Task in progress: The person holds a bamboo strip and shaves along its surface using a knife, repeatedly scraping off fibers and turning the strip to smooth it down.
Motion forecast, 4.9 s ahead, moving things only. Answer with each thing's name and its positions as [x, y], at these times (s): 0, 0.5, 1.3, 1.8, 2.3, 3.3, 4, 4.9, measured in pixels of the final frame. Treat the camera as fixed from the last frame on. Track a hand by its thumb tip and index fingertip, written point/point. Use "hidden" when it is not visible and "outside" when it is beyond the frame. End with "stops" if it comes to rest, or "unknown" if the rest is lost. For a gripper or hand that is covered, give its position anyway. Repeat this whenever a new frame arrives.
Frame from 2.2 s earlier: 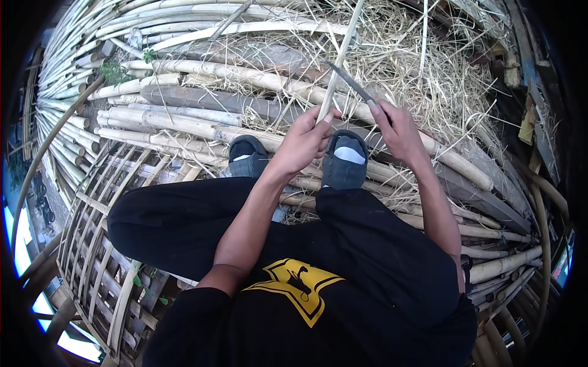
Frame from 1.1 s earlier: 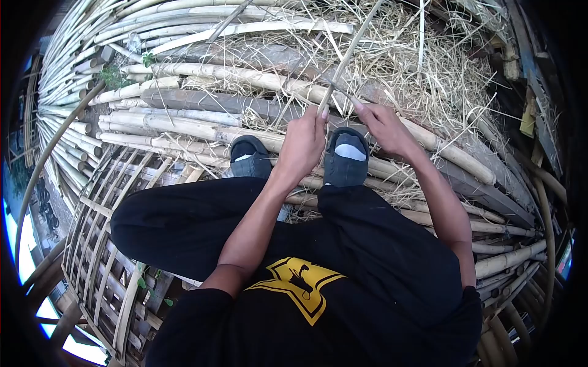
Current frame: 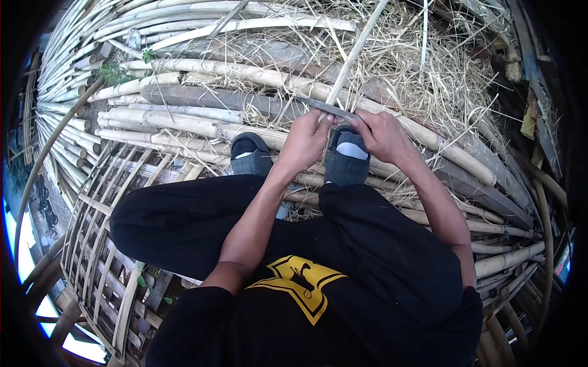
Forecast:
flat bamboo strip: [353, 57] [356, 62] [340, 48] [345, 51] [309, 81] [286, 72] [277, 77] [291, 86]
black-handled knife: [342, 114] [372, 83] [332, 108] [351, 80] [332, 95] [322, 101] [313, 95] [314, 104]
left hand: [330, 117]/[332, 125] [333, 114]/[332, 121] [317, 109]/[320, 119] [320, 109]/[321, 119] [301, 116]/[309, 113] [259, 47]/[271, 81] [257, 51]/[247, 47] [281, 66]/[271, 61]
right hand: [352, 119]/[364, 128] [372, 88]/[383, 92] [342, 118]/[353, 118] [359, 85]/[364, 102] [339, 115]/[351, 120] [340, 130]/[347, 128] [326, 119]/[330, 132] [328, 111]/[333, 103]

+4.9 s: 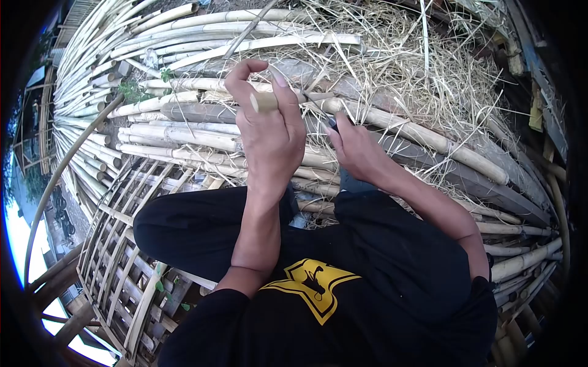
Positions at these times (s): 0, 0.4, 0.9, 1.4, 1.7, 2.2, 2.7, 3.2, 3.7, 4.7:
flat bamboo strip: [297, 98] [296, 94] [291, 96] [285, 97] [286, 96] [280, 97] [285, 99] [283, 98] [278, 96] [278, 95]
black-handled knife: [322, 115] [353, 72] [362, 71] [348, 77] [335, 96] [327, 89] [319, 115] [353, 101] [350, 86] [328, 116]
left hand: [287, 82]/[279, 78] [281, 79]/[265, 71] [272, 81]/[274, 84] [264, 79]/[269, 77] [260, 81]/[282, 101] [255, 84]/[271, 101] [261, 82]/[273, 100] [260, 83]/[271, 101] [254, 79]/[265, 96] [255, 78]/[264, 95]
right hand: [334, 120]/[340, 113] [344, 106]/[341, 108] [341, 114]/[347, 117] [349, 103]/[355, 111] [339, 120]/[345, 122] [326, 127]/[336, 125] [328, 131]/[336, 128] [347, 116]/[354, 119] [336, 116]/[340, 122] [325, 127]/[336, 136]

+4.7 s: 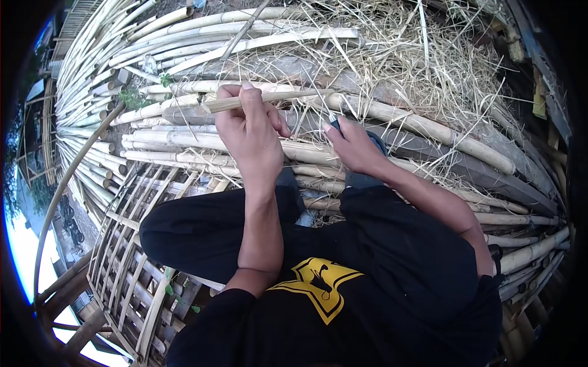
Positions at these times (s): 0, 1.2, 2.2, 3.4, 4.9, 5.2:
flat bamboo strip: [273, 95] [296, 78] [333, 66] [298, 95] [330, 94] [347, 97]
black-handled knife: [328, 112] [419, 80] [348, 78] [458, 34] [374, 33] [424, 24]
left hand: [248, 79]/[259, 96] [334, 96]/[328, 83] [331, 95]/[329, 93] [307, 103]/[310, 100] [336, 96]/[337, 105] [351, 98]/[350, 100]
right hand: [325, 124]/[337, 132] [402, 67]/[399, 73] [358, 94]/[368, 93] [451, 36]/[455, 48] [391, 44]/[399, 47] [416, 33]/[427, 48]

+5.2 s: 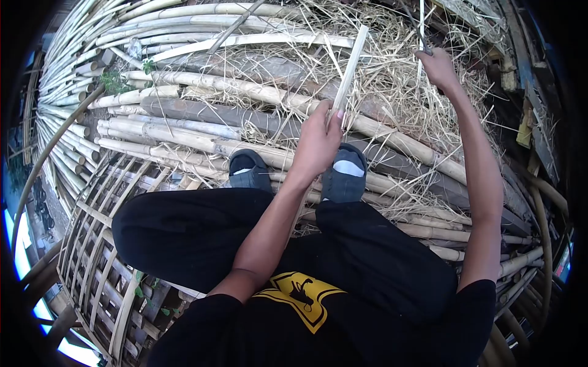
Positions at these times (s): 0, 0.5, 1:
black-handled knife: [425, 46] [345, 97] [364, 90]
right hand: [416, 53]/[423, 69] [362, 97]/[370, 100] [374, 91]/[387, 104]

